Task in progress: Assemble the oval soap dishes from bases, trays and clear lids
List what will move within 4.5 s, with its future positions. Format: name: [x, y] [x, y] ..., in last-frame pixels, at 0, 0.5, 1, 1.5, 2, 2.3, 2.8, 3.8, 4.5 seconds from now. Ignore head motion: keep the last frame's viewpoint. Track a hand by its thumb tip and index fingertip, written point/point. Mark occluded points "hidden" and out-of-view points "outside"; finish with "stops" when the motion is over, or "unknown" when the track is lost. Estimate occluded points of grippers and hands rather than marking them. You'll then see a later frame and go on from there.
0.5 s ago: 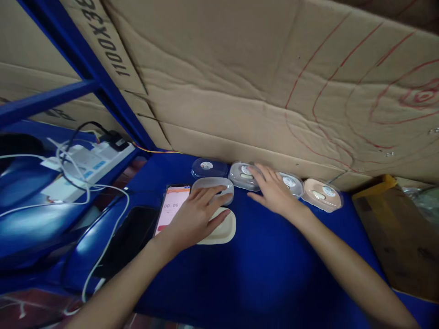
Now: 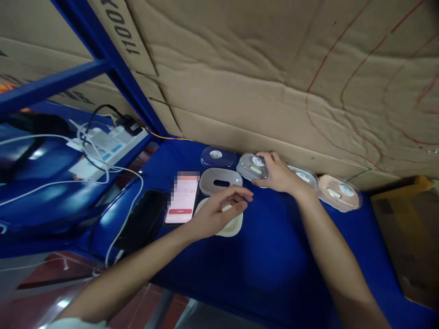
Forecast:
clear oval lid: [254, 165] [256, 185] [255, 167] [251, 165] stops
gray slotted soap tray: [252, 170] [253, 195] [264, 227] [259, 213] [256, 207] [276, 193] [254, 195] [265, 192] [265, 192]
cream oval base: hidden [261, 213] [263, 248] [265, 233] [270, 229] [262, 218] [267, 256] [271, 245] [267, 233]
left hand: [249, 203]/[253, 197] [251, 208]/[257, 193] [253, 248]/[261, 201] [251, 221]/[259, 203] [252, 216]/[259, 197] [257, 234]/[259, 196] [247, 307]/[277, 235] [259, 248]/[266, 214] [260, 261]/[265, 260]
right hand: [255, 182]/[257, 154] [259, 206]/[249, 169] [255, 179]/[255, 161] [256, 176]/[252, 157] [251, 229]/[239, 182] [268, 213]/[258, 169] [257, 212]/[242, 180] [276, 240]/[257, 214] [270, 227]/[264, 227]

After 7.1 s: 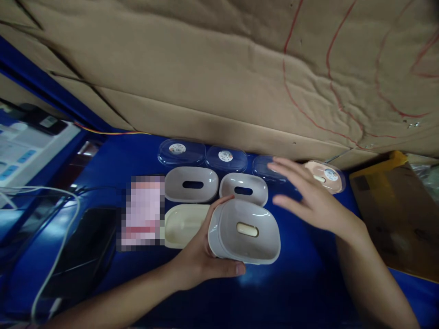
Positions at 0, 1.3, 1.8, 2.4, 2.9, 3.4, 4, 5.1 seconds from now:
gray slotted soap tray: [246, 230] [291, 198] stops
cream oval base: [246, 262] [248, 249] [248, 249] [303, 236] [299, 239] [301, 240] [305, 239] [305, 239]
left hand: [242, 272]/[231, 199] [242, 300]/[242, 210] [242, 301]/[242, 211] [250, 311]/[248, 216] [257, 304]/[266, 259] unknown
right hand: [273, 201]/[265, 168] [299, 217]/[286, 191] [288, 219]/[274, 184] [305, 262]/[295, 212] [305, 255]/[294, 220] [308, 246]/[300, 219] [327, 200]/[327, 178] [317, 190]/[323, 162]

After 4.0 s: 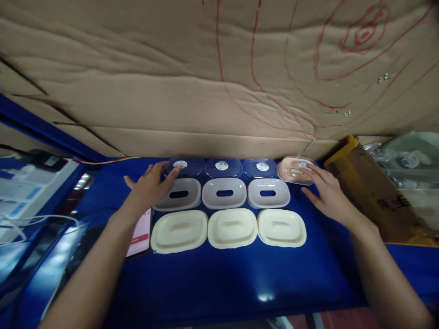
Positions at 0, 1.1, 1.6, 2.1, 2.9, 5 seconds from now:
clear oval lid: [298, 168] [297, 170] [236, 235] [270, 199] [295, 173] [290, 169]
peach slotted soap tray: [296, 172] [295, 174] [228, 237] [234, 233] [233, 231] [241, 259]
left hand: [176, 167]/[168, 164] [230, 243]/[240, 233] unknown
right hand: [301, 189]/[297, 170] [295, 182]/[296, 157] [248, 276]/[227, 198] unknown

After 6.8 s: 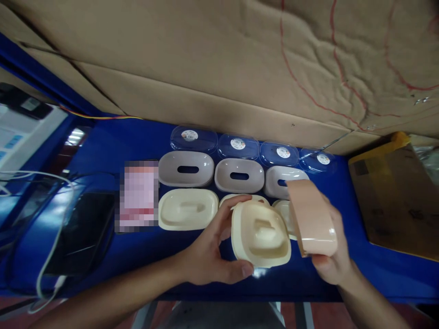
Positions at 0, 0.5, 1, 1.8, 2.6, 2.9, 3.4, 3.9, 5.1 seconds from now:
gray slotted soap tray: [187, 169] [187, 169] [187, 169] [187, 169] [187, 169] [187, 169] [187, 169] [187, 169] [207, 239]
cream oval base: [188, 209] [188, 209] [188, 209] [188, 209] [188, 209] [188, 209] [188, 209] [190, 224] [178, 227]
peach slotted soap tray: [307, 206] [334, 186] [329, 189] stops
cream oval base: [261, 235] [270, 247] [273, 249] [286, 272] [340, 233] [343, 236] [347, 240] stops
left hand: [252, 283]/[249, 202] [249, 297]/[257, 214] [253, 300]/[261, 218] [270, 311]/[278, 237] [268, 271]/[273, 257] [236, 255]/[251, 250] [179, 245]/[189, 235] [179, 247]/[188, 243] [184, 255]/[188, 247]

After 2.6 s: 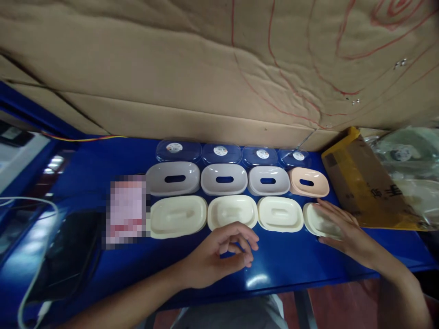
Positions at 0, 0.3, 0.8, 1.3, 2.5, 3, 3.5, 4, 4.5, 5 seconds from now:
clear oval lid: [178, 151] [178, 151] [178, 151] [178, 151] [178, 151] [178, 151] [178, 151] [178, 151] [174, 154] [155, 165]
gray slotted soap tray: [173, 179] [173, 179] [173, 179] [173, 179] [197, 238] [192, 265] [189, 262] stops
cream oval base: [178, 217] [178, 217] [178, 217] [181, 230] [169, 234] [176, 239] hidden hidden hidden hidden
left hand: [253, 258]/[258, 246] [224, 248]/[237, 241] [172, 250]/[180, 239] [172, 253]/[181, 247] [177, 258]/[181, 250] [168, 307]/[152, 271] [183, 292]/[175, 241] [185, 286]/[180, 241] [185, 288]/[181, 242] [185, 287]/[172, 237]
right hand: [319, 235]/[314, 206] [321, 240]/[317, 214] [260, 238]/[241, 222] [186, 194]/[170, 172] [202, 272]/[207, 224] [210, 282]/[195, 243] [207, 276]/[192, 246] [186, 238]/[175, 206] [180, 169]/[170, 147] [168, 186]/[154, 167]

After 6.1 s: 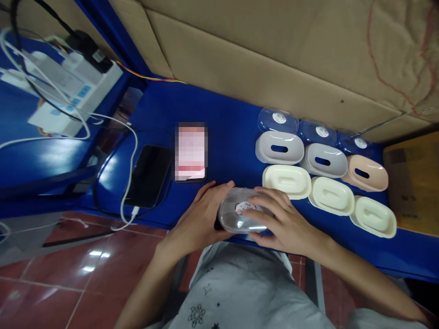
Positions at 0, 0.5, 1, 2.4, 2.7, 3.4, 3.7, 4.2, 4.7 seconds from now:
right hand: [251, 230]/[241, 213] [250, 229]/[236, 214] [240, 232]/[226, 208] [245, 232]/[230, 211] [243, 232]/[226, 209] [241, 234]/[224, 207] [237, 240]/[223, 207] [242, 234]/[226, 209] [237, 234]/[225, 210]

